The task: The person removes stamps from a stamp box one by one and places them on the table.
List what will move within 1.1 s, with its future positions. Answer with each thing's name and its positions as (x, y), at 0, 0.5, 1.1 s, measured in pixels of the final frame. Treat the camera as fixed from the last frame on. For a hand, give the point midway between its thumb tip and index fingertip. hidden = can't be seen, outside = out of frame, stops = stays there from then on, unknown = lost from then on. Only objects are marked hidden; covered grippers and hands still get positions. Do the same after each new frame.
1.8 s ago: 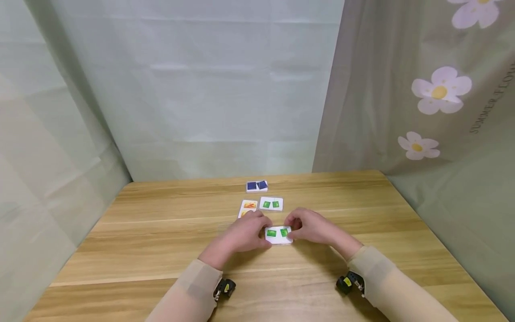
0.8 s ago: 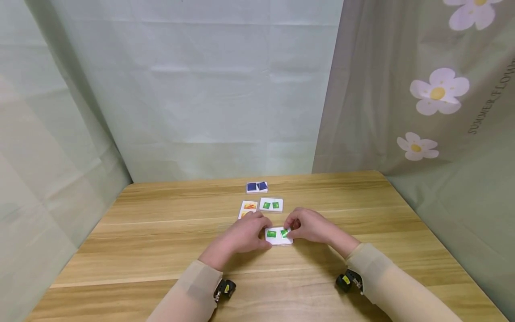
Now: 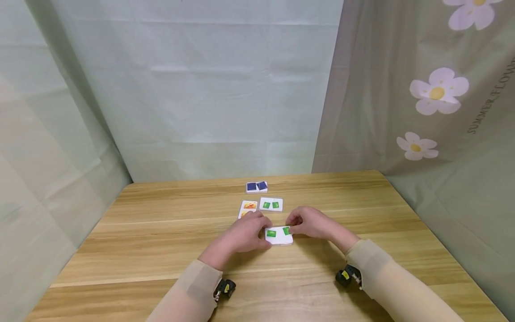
green stamp: (286, 231) (286, 228) (298, 210)
right hand: (280, 230) (281, 227) (292, 209)

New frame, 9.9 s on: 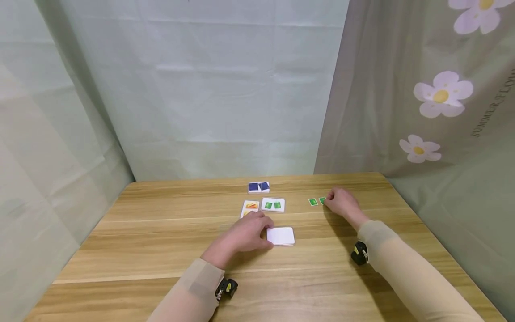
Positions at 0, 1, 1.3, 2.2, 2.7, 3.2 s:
right hand: (320, 201) (314, 200) (303, 203) (284, 230) (282, 237) (282, 238)

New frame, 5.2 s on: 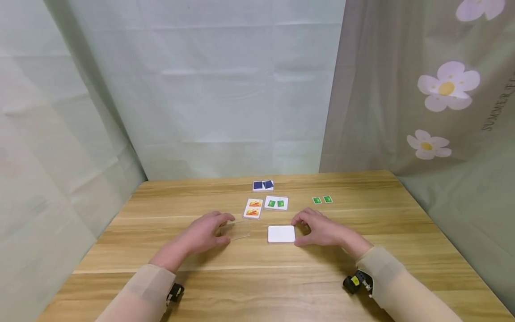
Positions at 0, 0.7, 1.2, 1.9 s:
clear plastic box lid: (237, 230) (270, 232) (278, 231) (280, 232)
left hand: (224, 231) (256, 234) (264, 232) (266, 235)

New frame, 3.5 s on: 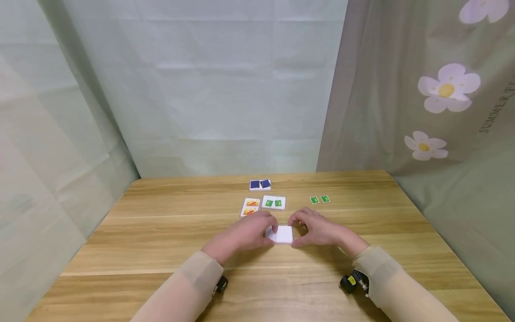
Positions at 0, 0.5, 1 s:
clear plastic box lid: (279, 233) (275, 235) (265, 238)
white stamp box base: (279, 234) (275, 236) (265, 239)
left hand: (265, 240) (262, 242) (251, 245)

